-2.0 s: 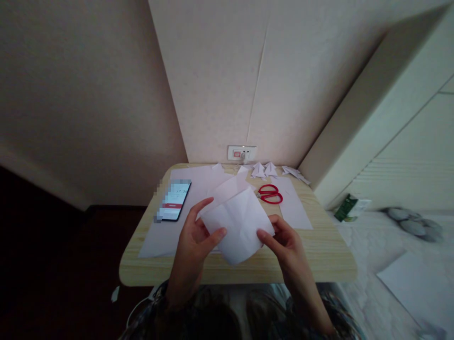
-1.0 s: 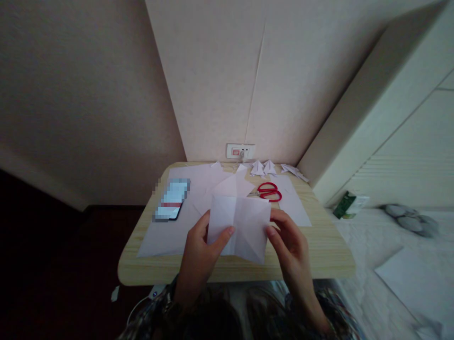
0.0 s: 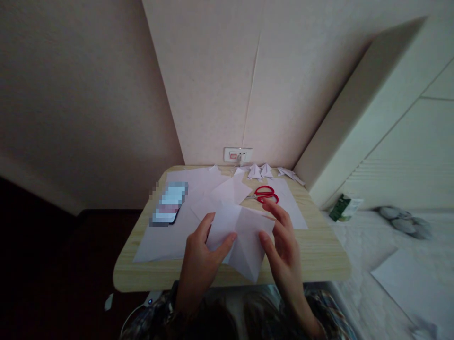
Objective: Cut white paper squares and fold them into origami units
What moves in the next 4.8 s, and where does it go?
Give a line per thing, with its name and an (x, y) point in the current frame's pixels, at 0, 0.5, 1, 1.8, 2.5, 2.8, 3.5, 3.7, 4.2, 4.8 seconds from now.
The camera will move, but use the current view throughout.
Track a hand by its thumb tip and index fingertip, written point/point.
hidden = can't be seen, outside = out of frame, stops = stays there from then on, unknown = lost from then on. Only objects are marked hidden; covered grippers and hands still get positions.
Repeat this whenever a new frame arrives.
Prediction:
left hand: (234, 231)/(227, 221) (233, 232)/(225, 217) (230, 229)/(219, 213) (231, 232)/(223, 222) (225, 225)/(219, 211) (220, 220)/(217, 209) (228, 233)/(229, 215) (232, 235)/(215, 200) (228, 229)/(232, 217) (234, 235)/(240, 223)
right hand: (261, 229)/(254, 221) (260, 231)/(252, 214) (256, 233)/(251, 212) (261, 234)/(252, 215) (259, 233)/(247, 226) (255, 234)/(249, 227) (263, 228)/(263, 241) (268, 223)/(261, 235) (259, 233)/(251, 238) (252, 231)/(250, 230)

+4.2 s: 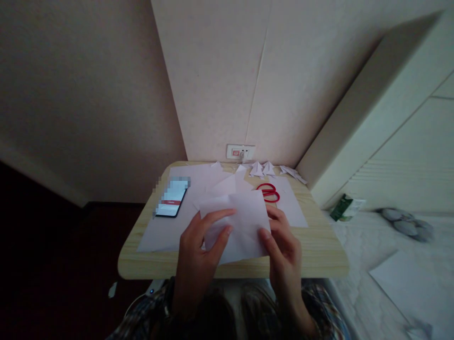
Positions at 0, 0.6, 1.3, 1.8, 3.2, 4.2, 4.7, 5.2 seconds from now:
creased white paper square: (236, 226) (240, 225) (251, 219) (254, 218) (251, 214) (246, 217) (247, 217) (238, 218)
left hand: (228, 223)/(232, 212) (234, 229)/(241, 217) (229, 227)/(211, 202) (228, 225)/(226, 224) (233, 221)/(241, 221) (230, 223)/(237, 221) (228, 223)/(231, 224) (222, 218)/(224, 216)
right hand: (259, 227)/(251, 232) (252, 226)/(250, 224) (261, 223)/(257, 215) (263, 221)/(259, 215) (254, 219)/(254, 210) (246, 223)/(250, 211) (252, 220)/(255, 211) (247, 220)/(252, 209)

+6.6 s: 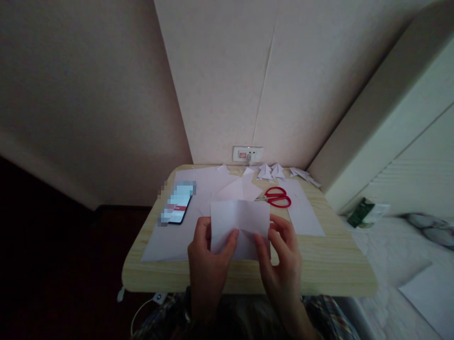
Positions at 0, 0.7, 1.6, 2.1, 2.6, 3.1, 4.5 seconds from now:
creased white paper square: (240, 230) (242, 234) (249, 229) (249, 231) (247, 232) (249, 233) (255, 236)
left hand: (233, 229)/(222, 228) (234, 231)/(224, 229) (238, 236)/(236, 222) (239, 234)/(246, 232) (238, 235)/(241, 233) (243, 238)/(248, 235) (245, 246)/(246, 243)
right hand: (259, 232)/(252, 238) (255, 247)/(257, 250) (265, 236)/(262, 239) (263, 236)/(260, 238) (266, 236)/(269, 217) (253, 235)/(252, 223) (256, 244)/(247, 231)

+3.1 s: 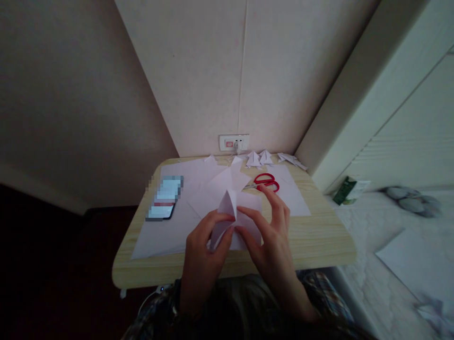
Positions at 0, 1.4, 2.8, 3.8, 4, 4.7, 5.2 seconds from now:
creased white paper square: (235, 220) (239, 223) (237, 216) (233, 211) (225, 214) (222, 213) (225, 211)
left hand: (229, 225)/(233, 222) (230, 233)/(230, 231) (221, 213)/(208, 203) (223, 215)/(218, 210) (219, 213)/(216, 213) (214, 215)/(205, 205) (217, 215)/(205, 203)
right hand: (239, 222)/(237, 210) (241, 230)/(229, 218) (253, 211)/(262, 208) (246, 210)/(255, 207) (241, 212)/(247, 207) (240, 215)/(242, 206) (239, 217)/(244, 203)

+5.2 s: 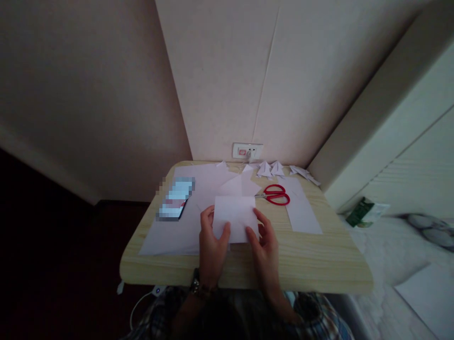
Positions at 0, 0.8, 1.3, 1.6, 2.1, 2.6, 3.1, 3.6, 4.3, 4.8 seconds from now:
creased white paper square: (235, 218) (238, 219) (231, 217) (230, 218) (233, 217) (229, 213) (228, 214) (227, 214) (245, 223) (250, 228)
left hand: (227, 221)/(216, 208) (228, 223)/(221, 205) (220, 219)/(215, 200) (221, 219)/(215, 202) (224, 217)/(214, 202) (222, 215)/(213, 208) (219, 216)/(211, 209) (221, 218)/(211, 212) (233, 226)/(231, 220) (237, 229)/(240, 225)
right hand: (248, 226)/(254, 212) (249, 225)/(259, 208) (249, 226)/(255, 209) (246, 228)/(252, 209) (252, 226)/(258, 210) (245, 230)/(251, 219) (246, 230)/(253, 221) (247, 233)/(255, 222) (261, 232)/(260, 235) (264, 250)/(263, 253)

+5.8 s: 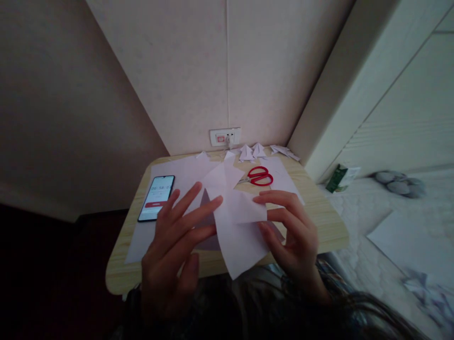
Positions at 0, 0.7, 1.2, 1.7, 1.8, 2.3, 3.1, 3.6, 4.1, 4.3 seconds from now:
creased white paper square: (234, 222) (232, 237) (236, 210) (232, 202) (225, 205) (242, 193) (230, 205) (238, 197) (238, 201) (240, 203)
left hand: (199, 241)/(221, 236) (205, 228)/(218, 237) (212, 246)/(211, 211) (231, 221)/(183, 179) (237, 224)/(172, 179) (245, 231)/(179, 181) (211, 204)/(198, 190) (220, 218)/(189, 206) (218, 219)/(212, 215) (219, 220)/(219, 218)
right hand: (259, 219)/(257, 226) (257, 224)/(256, 236) (272, 217)/(268, 225) unknown

